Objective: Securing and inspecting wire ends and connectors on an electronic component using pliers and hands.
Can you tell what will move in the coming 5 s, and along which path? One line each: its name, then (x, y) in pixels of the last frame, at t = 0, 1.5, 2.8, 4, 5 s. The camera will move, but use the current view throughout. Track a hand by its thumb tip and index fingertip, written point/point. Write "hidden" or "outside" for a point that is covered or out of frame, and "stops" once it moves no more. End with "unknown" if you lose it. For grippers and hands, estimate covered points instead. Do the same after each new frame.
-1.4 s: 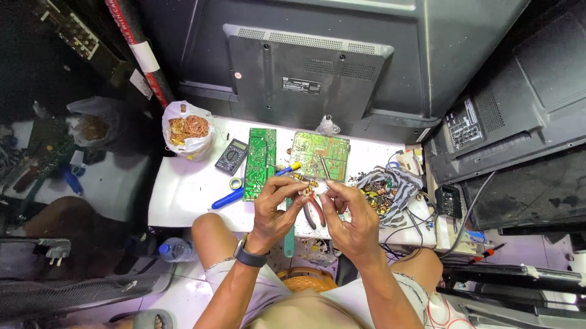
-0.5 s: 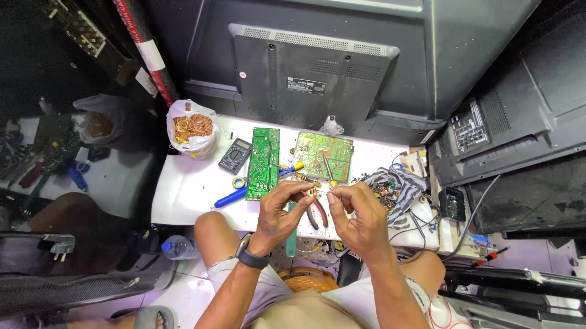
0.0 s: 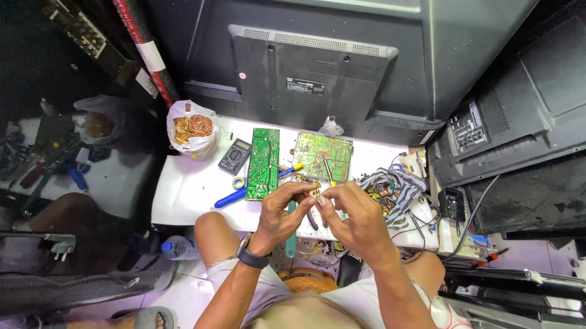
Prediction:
small ring coil with copper wire: (314, 191) (302, 177) (311, 185) (313, 190) (315, 189)
left hand: (316, 197)/(316, 186) (301, 182)/(304, 172) (314, 189)/(315, 175) (316, 194)/(317, 181) (315, 193)/(314, 182)
right hand: (324, 199)/(321, 198) (321, 191)/(328, 200) (327, 190)/(330, 175) (324, 187)/(321, 183) (326, 187)/(321, 185)

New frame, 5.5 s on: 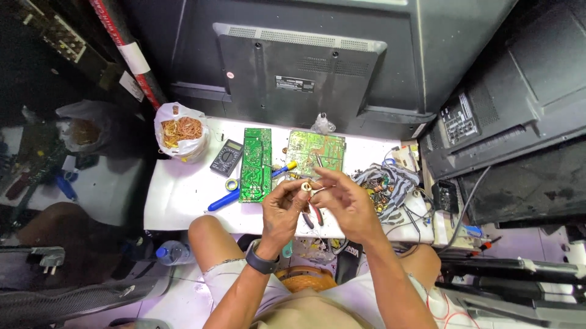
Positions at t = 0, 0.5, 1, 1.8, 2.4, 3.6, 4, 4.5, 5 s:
left hand: (310, 194)/(310, 181) (307, 190)/(309, 181) (311, 194)/(315, 185) (313, 194)/(311, 182) (311, 195)/(311, 182) (308, 189)/(312, 178) (313, 188)/(317, 178) (314, 186)/(321, 175) (306, 185)/(311, 176)
right hand: (320, 195)/(314, 170) (317, 191)/(331, 178) (318, 196)/(329, 182) (325, 192)/(325, 188) (319, 195)/(316, 190) (336, 191)/(330, 181) (320, 192)/(320, 189) (335, 188)/(343, 184) (329, 195)/(329, 195)

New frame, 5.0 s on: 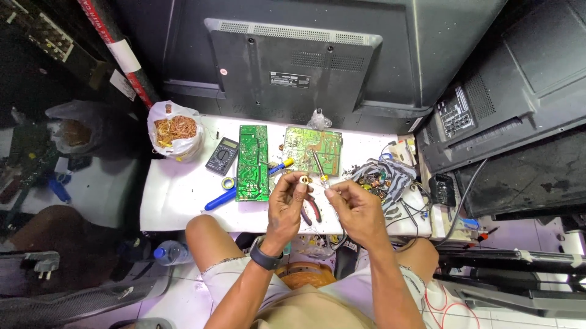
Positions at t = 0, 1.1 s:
small ring coil with copper wire: (304, 180) (316, 193)
left hand: (303, 184)/(308, 174) (316, 197)/(315, 185)

